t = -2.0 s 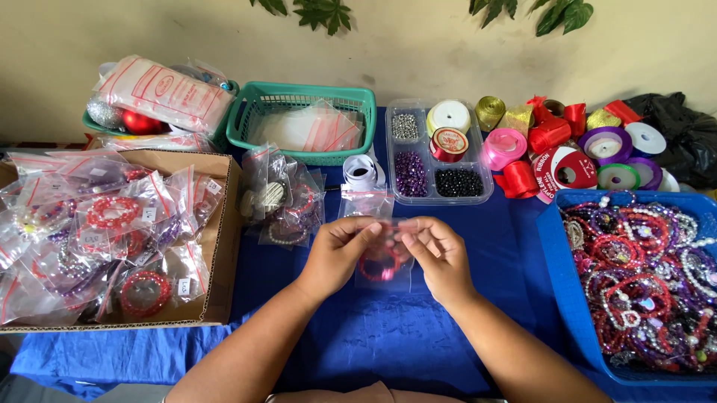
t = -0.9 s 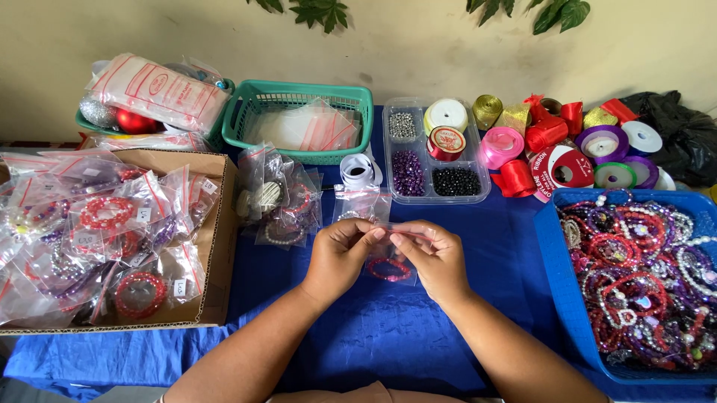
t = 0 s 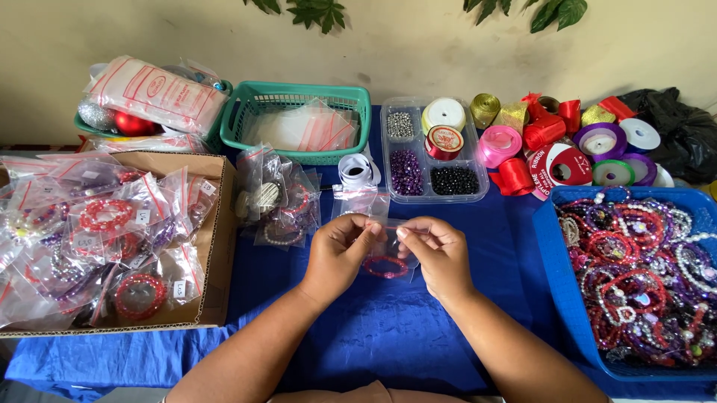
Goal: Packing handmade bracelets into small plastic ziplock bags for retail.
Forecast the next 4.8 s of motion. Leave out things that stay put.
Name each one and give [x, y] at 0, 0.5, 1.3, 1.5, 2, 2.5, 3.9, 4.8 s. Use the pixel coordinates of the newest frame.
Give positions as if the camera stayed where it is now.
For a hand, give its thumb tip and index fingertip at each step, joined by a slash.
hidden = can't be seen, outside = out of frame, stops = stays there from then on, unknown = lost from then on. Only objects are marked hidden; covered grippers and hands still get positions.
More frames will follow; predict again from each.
small ziplock bag with red-pink bracelet: [388, 252] [382, 250] [318, 205] [313, 202] [290, 192] stops
left hand: [376, 229]/[379, 232] [366, 225]/[370, 227] [328, 206]/[299, 161] [338, 222]/[302, 171] [346, 233]/[329, 197] [345, 225]/[343, 210] [310, 218]/[323, 205] [314, 214]/[312, 183]
right hand: [404, 233]/[403, 228] [414, 227]/[402, 223] [420, 222]/[417, 201] [420, 222]/[417, 202] [418, 220]/[416, 203] [421, 213]/[421, 199] [316, 132]/[327, 109] [329, 132]/[333, 136]

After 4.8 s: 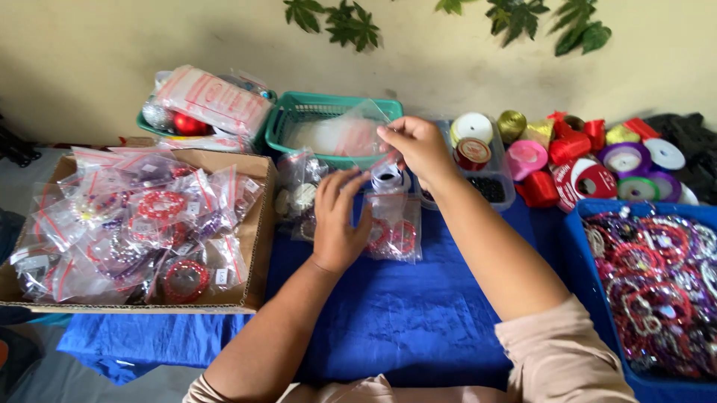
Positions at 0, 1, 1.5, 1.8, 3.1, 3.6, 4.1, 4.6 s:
small clear ziplock bag: [361, 129] [406, 225] [401, 229] [404, 232] [392, 222] stops
white pearl bracelet with yellow bead: [596, 242] [596, 242] [596, 242] [596, 242] [596, 242] [597, 239] [604, 226] [592, 190]
left hand: [367, 207]/[369, 177] [400, 234]/[402, 224] [401, 243]/[404, 231] [412, 262]/[416, 204] [407, 250]/[401, 208] stops
right hand: [381, 132]/[383, 136] [424, 243]/[429, 229] [421, 250]/[425, 238] [422, 255]/[427, 249] [607, 241]/[597, 229] [598, 237]/[594, 227] [629, 205]/[609, 203] [622, 163]/[600, 160]

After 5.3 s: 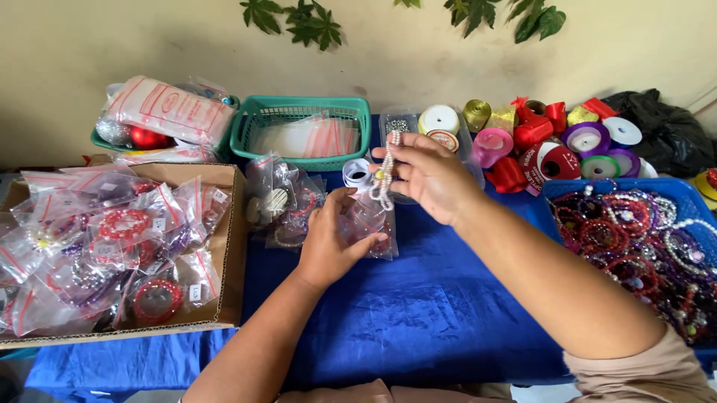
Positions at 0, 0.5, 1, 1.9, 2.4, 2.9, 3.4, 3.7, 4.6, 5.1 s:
small clear ziplock bag: [358, 222] [352, 218] [353, 220] [383, 237] [386, 239] [385, 248] [386, 251] [381, 245] [351, 223] [340, 223]
white pearl bracelet with yellow bead: [387, 171] [361, 184] [357, 206] [384, 257] [387, 256] [385, 263] [386, 266] [380, 261] [357, 237] [338, 240]
left hand: [384, 241]/[353, 192] [376, 228]/[328, 177] [378, 234]/[338, 181] [373, 222]/[370, 204] [364, 215]/[365, 220] [366, 221]/[366, 221] [374, 225]/[370, 222] [365, 218]/[361, 219] [343, 215]/[333, 184] [338, 218]/[315, 173]
right hand: [398, 147]/[391, 142] [376, 168]/[370, 157] [376, 205]/[363, 193] [400, 210]/[396, 202] [401, 210]/[399, 200] [385, 228]/[398, 185] [385, 226]/[401, 186] [396, 221]/[415, 180] [414, 207]/[419, 182] [410, 207]/[418, 184]

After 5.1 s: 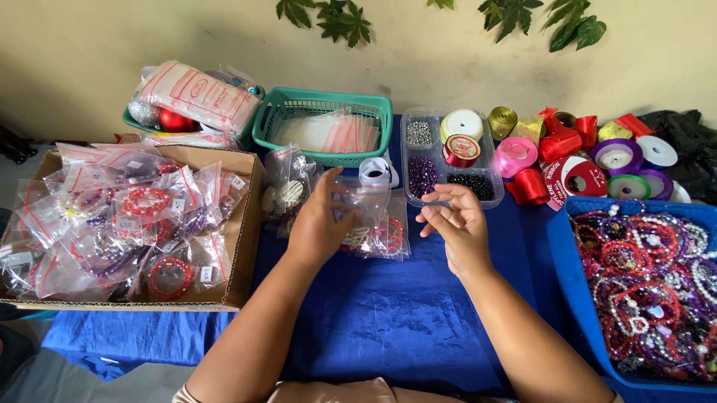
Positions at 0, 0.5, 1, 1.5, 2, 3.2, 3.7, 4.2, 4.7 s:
small clear ziplock bag: hidden hidden hidden hidden hidden hidden [339, 134] [313, 120] [348, 87]
left hand: [355, 215]/[337, 169] [358, 216]/[362, 208] [358, 216]/[361, 206] [388, 257]/[377, 218] [385, 253]/[380, 225] [350, 209]/[357, 206] [340, 203]/[352, 200] [339, 203]/[352, 199] [348, 205]/[349, 200]
right hand: [428, 211]/[438, 188] [427, 211]/[437, 191] [428, 210]/[436, 193] [427, 209]/[435, 193] [421, 191]/[429, 176] [330, 132]/[335, 125] [344, 135]/[349, 125] [335, 113]/[340, 110] [365, 106]/[372, 104]

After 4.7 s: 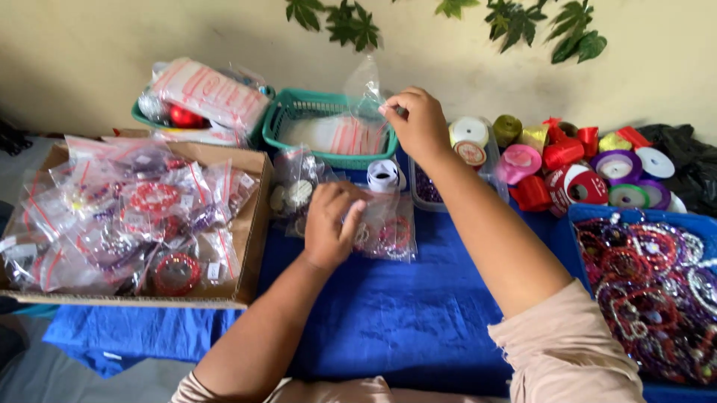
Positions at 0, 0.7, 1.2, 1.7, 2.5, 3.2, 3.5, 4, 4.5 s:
small clear ziplock bag: [365, 90] [354, 102] [384, 180] [399, 210] [403, 232] [409, 221] [403, 220] [398, 215] [397, 215]
left hand: [364, 206]/[365, 201] [373, 205]/[376, 199] [378, 215]/[368, 173] [390, 223]/[394, 215] [399, 234]/[399, 223] [396, 229]/[398, 206] [408, 235]/[402, 206] [394, 226]/[397, 217] [388, 227]/[392, 218]
right hand: [381, 109]/[388, 107] [373, 107]/[378, 110] [401, 153]/[409, 154] [433, 213]/[442, 203] [423, 242]/[427, 237] [431, 234]/[436, 231] [420, 242]/[423, 235] [515, 259]/[512, 235] [612, 278]/[606, 269]

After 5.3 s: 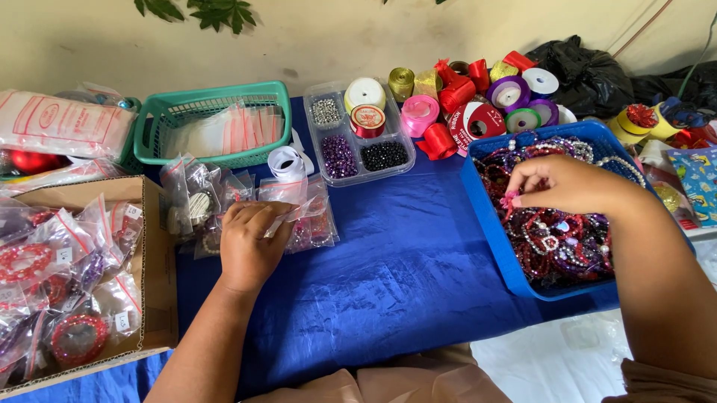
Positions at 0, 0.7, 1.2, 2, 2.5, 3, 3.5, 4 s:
small clear ziplock bag: [297, 206] [296, 210] [291, 211] [308, 225] [310, 225] [321, 233] [322, 243] [332, 253]
pink bead bracelet with bow: [510, 205] [446, 178] [308, 170] [305, 207] [314, 203] [317, 207] [321, 220] [326, 229]
left hand: [287, 222]/[287, 211] [289, 223]/[289, 206] [296, 211]/[287, 203] [302, 214]/[317, 207] [307, 217]/[323, 209] [303, 217]/[311, 198] [309, 219]/[312, 207] [315, 221]/[319, 219]
right hand: [513, 207]/[510, 203] [456, 163]/[446, 158] [314, 172]/[313, 158] [314, 207]/[320, 195] [327, 214]/[329, 197] [334, 210]/[330, 192] [332, 211]/[331, 206] [334, 207]/[329, 203]

